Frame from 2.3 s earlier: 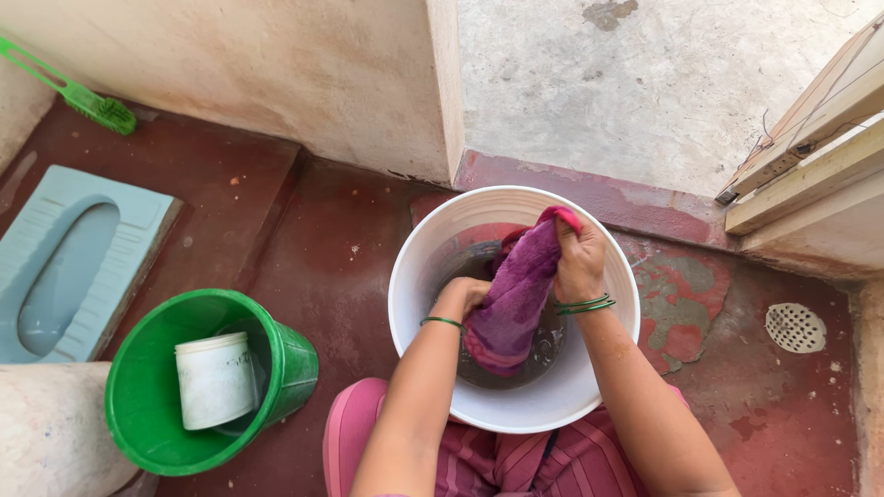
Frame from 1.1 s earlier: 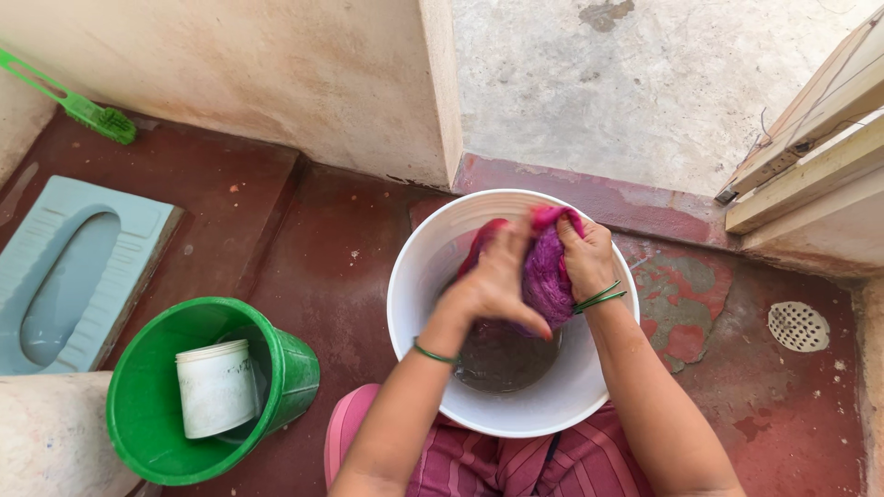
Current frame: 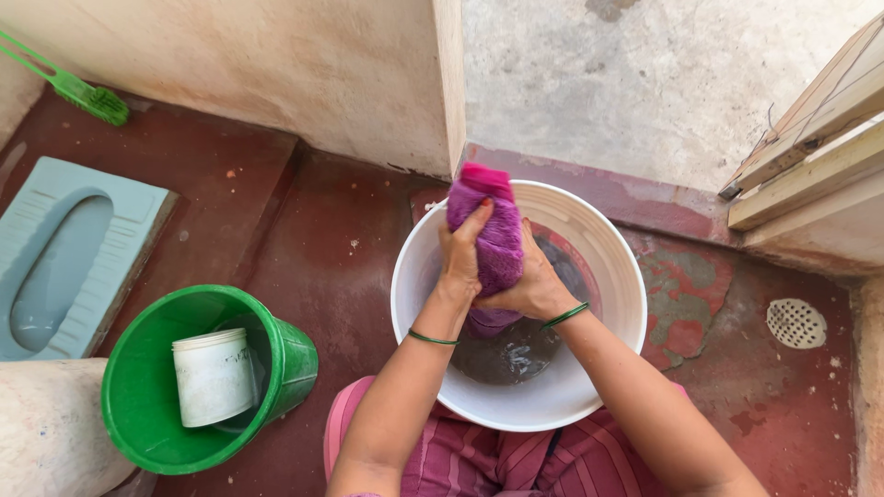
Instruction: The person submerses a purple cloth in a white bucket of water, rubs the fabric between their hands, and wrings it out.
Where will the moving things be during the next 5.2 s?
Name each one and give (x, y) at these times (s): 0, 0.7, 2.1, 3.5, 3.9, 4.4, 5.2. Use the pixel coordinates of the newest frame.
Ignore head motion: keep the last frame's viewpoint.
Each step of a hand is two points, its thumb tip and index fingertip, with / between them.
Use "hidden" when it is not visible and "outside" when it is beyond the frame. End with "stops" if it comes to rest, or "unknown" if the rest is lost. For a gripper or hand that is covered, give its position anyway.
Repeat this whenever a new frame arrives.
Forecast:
purple cloth with pink trim: (495, 246) (502, 242) (506, 188) (507, 207) (544, 212) (547, 213) (549, 192)
left hand: (482, 204)/(486, 199) (504, 236)/(476, 174) (507, 244)/(501, 236) (505, 245)/(491, 203) (537, 311)/(496, 208) (538, 275)/(512, 218) (506, 225)/(481, 193)
right hand: (477, 306)/(491, 217) (496, 267)/(500, 242) (484, 291)/(482, 249) (485, 283)/(493, 231) (529, 256)/(542, 217) (533, 246)/(535, 213) (530, 228)/(536, 211)

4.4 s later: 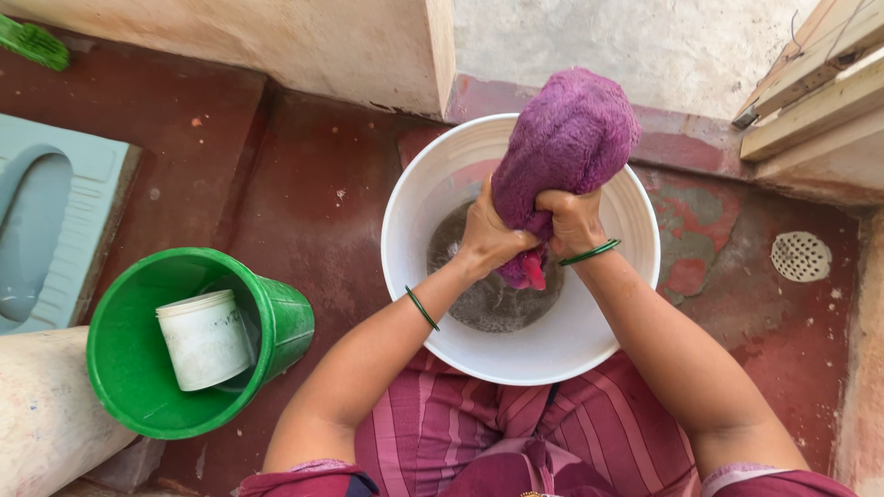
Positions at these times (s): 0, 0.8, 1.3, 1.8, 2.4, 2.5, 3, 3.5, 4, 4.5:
purple cloth with pink trim: (557, 166) (560, 141) (582, 147) (529, 178) (506, 255) (513, 256) (504, 266) (508, 265) (506, 278) (502, 283)
left hand: (543, 233)/(514, 170) (508, 179)/(478, 142) (612, 75)/(538, 28) (502, 214)/(497, 147) (486, 296)/(481, 264) (502, 316)/(508, 277) (512, 267)/(509, 254) (500, 242)/(491, 233) (503, 263)/(499, 250) (487, 162)/(494, 164)
right hand: (538, 202)/(540, 163) (535, 181)/(539, 160) (545, 218)/(552, 156) (541, 213)/(539, 193) (537, 206)/(546, 186) (533, 203)/(543, 184) (554, 192)/(540, 161) (549, 207)/(549, 160) (548, 206)/(549, 159) (564, 211)/(553, 190)

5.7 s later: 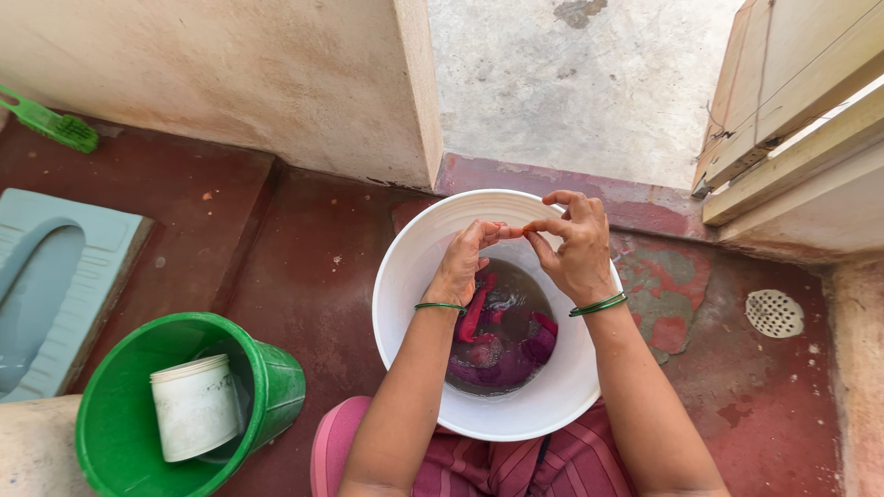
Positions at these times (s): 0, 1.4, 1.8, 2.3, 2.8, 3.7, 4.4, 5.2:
purple cloth with pink trim: (495, 338) (495, 338) (495, 338) (501, 364) (494, 357) (510, 354) (527, 320) (527, 312)
left hand: (489, 224)/(511, 226) (487, 235)/(498, 230) (495, 225)/(483, 244) (517, 261)/(500, 252) (501, 255)/(485, 245) (476, 247)/(475, 245) (510, 252)/(515, 260) (516, 277)/(519, 301)
right hand: (525, 235)/(527, 226) (675, 116)/(636, 127) (531, 192)/(535, 191) (469, 266)/(465, 269) (478, 276)/(478, 289) (480, 315)/(490, 307) (526, 242)/(525, 231) (543, 240)/(532, 256)

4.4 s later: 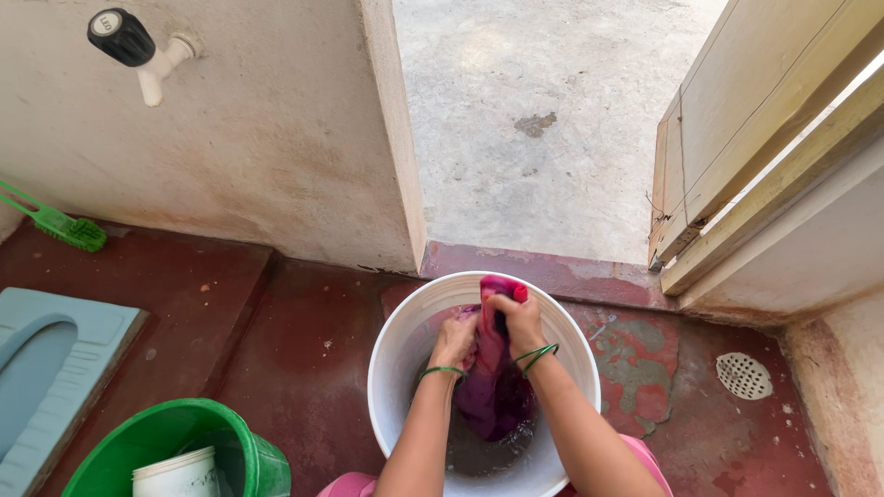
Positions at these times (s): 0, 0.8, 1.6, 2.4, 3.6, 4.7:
purple cloth with pink trim: (495, 366) (496, 358) (470, 406) (476, 403) (458, 389) (470, 387)
left hand: (477, 306)/(483, 313) (483, 328)/(487, 350) (465, 365)/(457, 363) (460, 382)/(456, 373) (424, 366)/(426, 359) (437, 359)/(437, 352)
right hand: (488, 296)/(487, 287) (504, 294)/(497, 309) (484, 358)/(482, 356) (501, 346)/(500, 335) (425, 385)/(426, 368) (445, 416)/(446, 373)

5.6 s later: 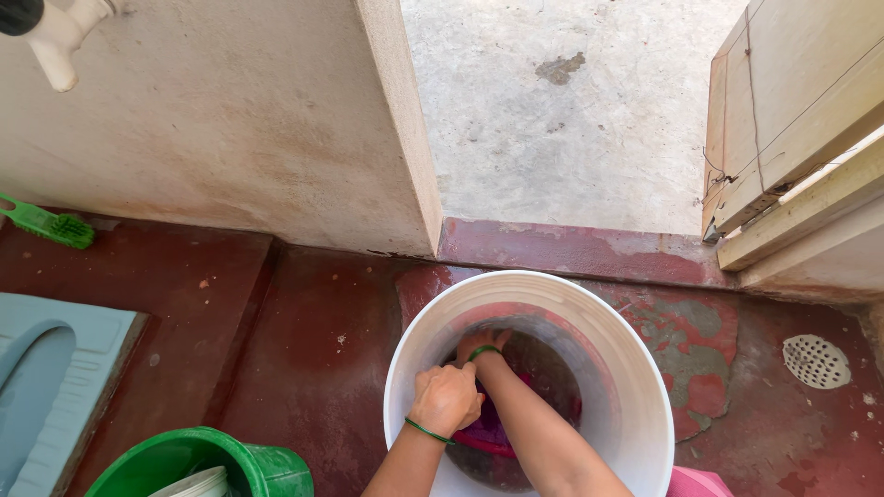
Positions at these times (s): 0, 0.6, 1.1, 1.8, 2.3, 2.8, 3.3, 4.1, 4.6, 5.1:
purple cloth with pink trim: (490, 421) (508, 430) (498, 438) (500, 406) (495, 423) (494, 419) (498, 413) (487, 432) (494, 421) (489, 399)
left hand: (480, 395)/(465, 380) (486, 404)/(473, 389) (485, 402)/(470, 386) (466, 394)/(459, 384) (473, 391)/(461, 378) (458, 382)/(453, 371) (475, 388)/(460, 378) (462, 372)/(453, 365) (457, 361)/(446, 358) (469, 365)/(455, 364)
right hand: (456, 367)/(472, 343) (474, 453)/(479, 438) (485, 381)/(514, 348) (449, 420)/(452, 404) (492, 364)/(520, 344) (481, 395)/(472, 377) (456, 416)/(459, 382) (475, 381)/(480, 363) (445, 429)/(448, 413) (509, 363)/(523, 363)

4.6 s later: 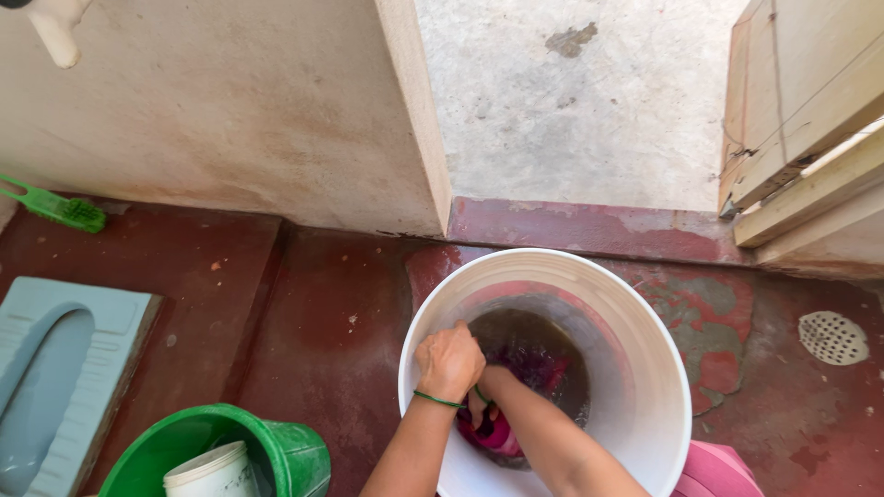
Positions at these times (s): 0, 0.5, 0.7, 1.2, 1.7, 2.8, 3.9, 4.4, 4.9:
purple cloth with pink trim: (508, 400) (503, 379) (507, 377) (505, 400) (502, 386) (511, 385) (531, 418) (514, 417) (525, 402)
left hand: (471, 342)/(460, 340) (484, 346)/(470, 345) (489, 354)/(471, 346) (489, 351)/(471, 342) (490, 348)/(471, 339) (498, 352)/(485, 347) (512, 375)/(497, 365) (490, 354)/(476, 347) (496, 360)/(481, 352)
right hand: (459, 409)/(461, 394) (521, 344)/(535, 344) (502, 345)/(534, 334) (499, 372)/(495, 351) (510, 374)/(522, 352) (498, 337)/(523, 335) (463, 395)/(476, 386) (474, 351)/(487, 356) (440, 405)/(451, 407)

